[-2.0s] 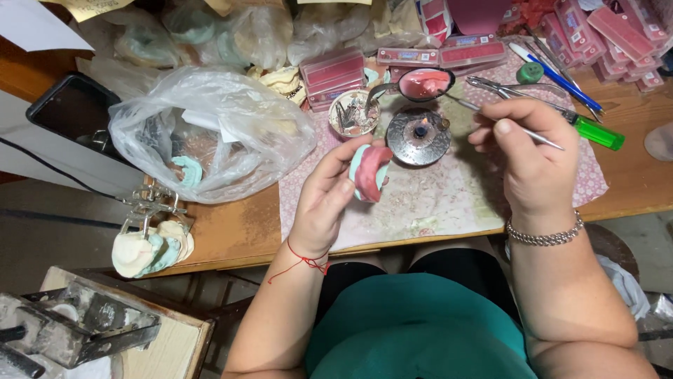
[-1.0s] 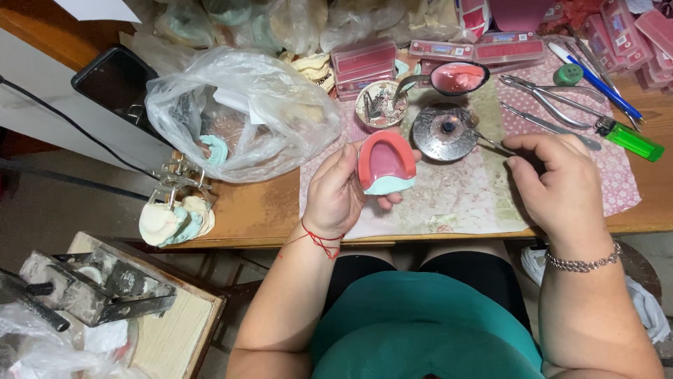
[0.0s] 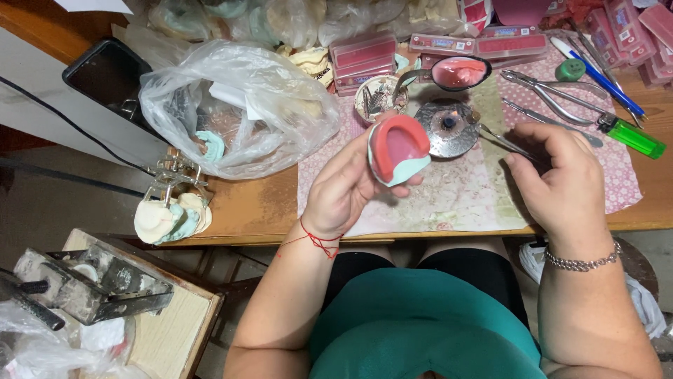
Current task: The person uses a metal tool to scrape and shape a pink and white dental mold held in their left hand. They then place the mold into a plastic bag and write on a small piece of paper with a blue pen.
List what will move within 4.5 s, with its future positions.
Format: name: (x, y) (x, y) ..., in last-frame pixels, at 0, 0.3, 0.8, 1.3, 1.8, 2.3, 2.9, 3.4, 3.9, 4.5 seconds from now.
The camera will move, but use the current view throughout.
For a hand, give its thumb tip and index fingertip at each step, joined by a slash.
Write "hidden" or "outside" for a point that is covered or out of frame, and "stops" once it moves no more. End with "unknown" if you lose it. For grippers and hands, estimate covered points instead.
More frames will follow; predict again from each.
pink wax dental mold on pale blue base: (400, 151) (397, 150) (403, 146) (410, 153) (412, 153) (413, 160) (408, 158) (390, 147) (386, 145) (386, 142)
small plastic alcohol torch bottle: outside outside outside outside outside (533, 194) (478, 206) (462, 203) (445, 190) (444, 183)
left hand: (362, 153)/(388, 119) (382, 177)/(384, 114) (406, 178)/(388, 127) (411, 179)/(401, 135) (402, 177)/(399, 145) (394, 173)/(417, 173) (395, 170)/(407, 170) (399, 174)/(370, 141) (400, 180)/(360, 133) (396, 168)/(364, 136)
right hand: (513, 159)/(519, 130) (514, 156)/(520, 130) (512, 156)/(520, 132) (553, 150)/(563, 136) outside (501, 221)/(550, 175) (454, 232)/(492, 181) (442, 228)/(476, 180) (426, 213)/(460, 171) (425, 210)/(462, 159)

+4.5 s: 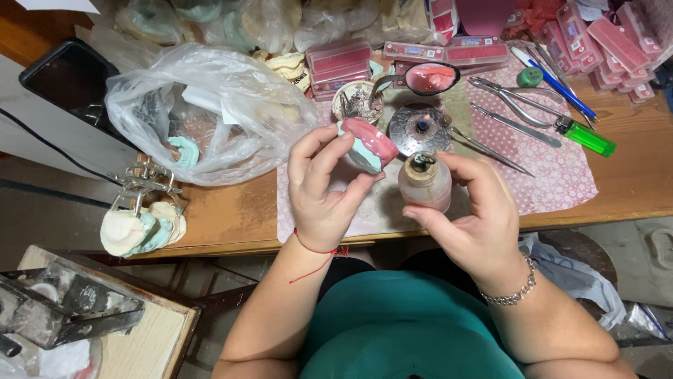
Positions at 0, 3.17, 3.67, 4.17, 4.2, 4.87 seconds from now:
pink wax dental mold on pale blue base: (367, 144) (360, 144) (364, 145) (368, 148) (369, 150) (378, 158)
metal wax carving tool: (486, 149) (486, 149) (486, 148) (492, 132) (497, 134) (487, 131)
small plastic alcohol torch bottle: (425, 182) (625, 142) stops
left hand: (378, 170)/(346, 139) (355, 167)/(340, 116) (367, 169)/(342, 120) (367, 168)/(352, 123) (367, 168)/(353, 123) (372, 172)/(364, 131)

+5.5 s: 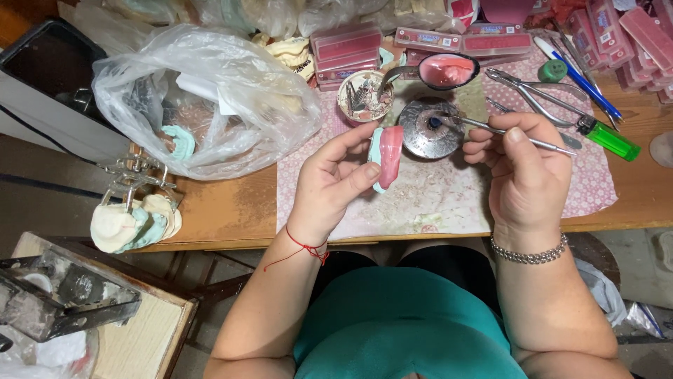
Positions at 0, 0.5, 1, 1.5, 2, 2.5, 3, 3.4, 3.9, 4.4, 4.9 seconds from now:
pink wax dental mold on pale blue base: (386, 157) (389, 160) (390, 161) (389, 161) (387, 161) (385, 161) (385, 161) (383, 159) (379, 155) (365, 158) (359, 158)
metal wax carving tool: (507, 134) (467, 182) (461, 176) (466, 177) (468, 182) (460, 194) (485, 160) (522, 107) (537, 114) (511, 149) (505, 151)
left hand: (379, 172)/(373, 128) (379, 172)/(376, 130) (377, 172)/(376, 130) (376, 170)/(375, 130) (374, 168)/(376, 129) (373, 167)/(376, 128) (372, 167)/(375, 128) (371, 165)/(375, 129) (363, 158)/(374, 128) (335, 152)/(369, 126) (328, 149)/(364, 117)
right hand: (509, 129)/(496, 123) (481, 191)/(464, 175) (473, 189)/(455, 174) (476, 188)/(461, 175) (477, 191)/(461, 178) (471, 199)/(454, 189) (490, 169)/(481, 148) (514, 107)/(507, 95) (528, 114)/(520, 105) (514, 155)/(512, 149) (510, 152)/(509, 142)

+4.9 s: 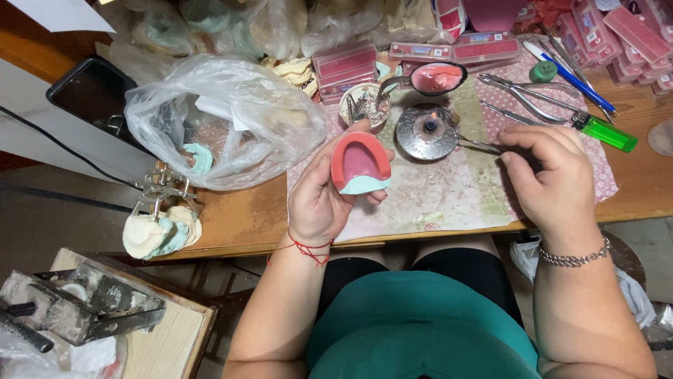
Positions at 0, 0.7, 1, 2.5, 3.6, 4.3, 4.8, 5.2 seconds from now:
pink wax dental mold on pale blue base: (361, 164) (342, 185) (335, 190) (327, 189) (227, 169) (243, 141) (242, 135) (246, 147)
clear plastic bag of dental casts: (224, 122) (224, 122) (224, 122) (254, 108) (233, 134) (240, 129) stops
left hand: (330, 156)/(363, 126) (317, 192)/(326, 157) (303, 197)/(315, 164) (202, 159)/(204, 125) (188, 217)/(174, 160) (164, 223)/(156, 167) (171, 216)/(165, 162) (159, 221)/(145, 162)
right hand: (505, 150)/(502, 141) (416, 197)/(415, 188) (402, 194)/(402, 185) (252, 127)/(267, 92) (228, 206)/(223, 172) (231, 178)/(234, 132) (231, 160)/(227, 120) (211, 158)/(214, 122)

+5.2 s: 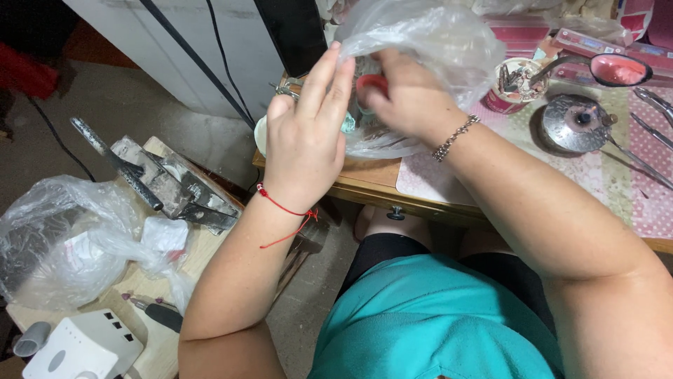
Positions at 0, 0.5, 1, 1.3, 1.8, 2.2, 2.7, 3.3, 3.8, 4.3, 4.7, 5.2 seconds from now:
clear plastic bag of dental casts: (415, 65) (419, 56) (422, 85) stops
white paper note with red writing: hidden hidden (405, 83) (440, 173) (449, 187) (458, 192) (480, 177) (477, 168) (474, 176) (471, 181) (464, 186) (465, 175)
left hand: (319, 126)/(349, 61) (333, 100)/(358, 56) (325, 109)/(338, 53) (431, 200)/(422, 166) (417, 175)/(427, 168) (418, 174)/(430, 172) (457, 206)/(444, 204) (469, 210)/(464, 201) (495, 198)/(477, 208) (487, 194)/(471, 221) (453, 203)/(452, 231) (431, 191)/(432, 191)
right hand: (363, 88)/(372, 57) (371, 59)/(374, 67) (409, 102)/(418, 83) (435, 205)/(431, 200) (462, 189)/(466, 157) (482, 190)/(503, 151) (498, 178)/(541, 182) (486, 184)/(490, 182) (483, 190)/(481, 188) (471, 193)/(470, 205) (491, 192)/(488, 222) (487, 192)/(518, 207)

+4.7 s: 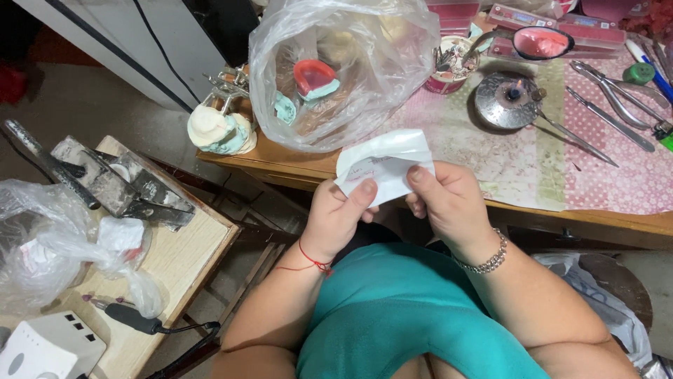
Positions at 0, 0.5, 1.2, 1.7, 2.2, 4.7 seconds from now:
white paper note with red writing: (385, 165) (386, 154) (387, 179) (372, 170) (322, 99) hidden
left hand: (375, 183)/(376, 211) (356, 172)/(357, 172) (363, 201)/(361, 152) (346, 200)/(336, 159) (320, 163)/(283, 108) (550, 266)/(573, 256)
right hand: (413, 170)/(414, 200) (409, 171)/(439, 183) (410, 200)/(425, 144) (406, 184)/(422, 116) (330, 120)/(310, 99) outside

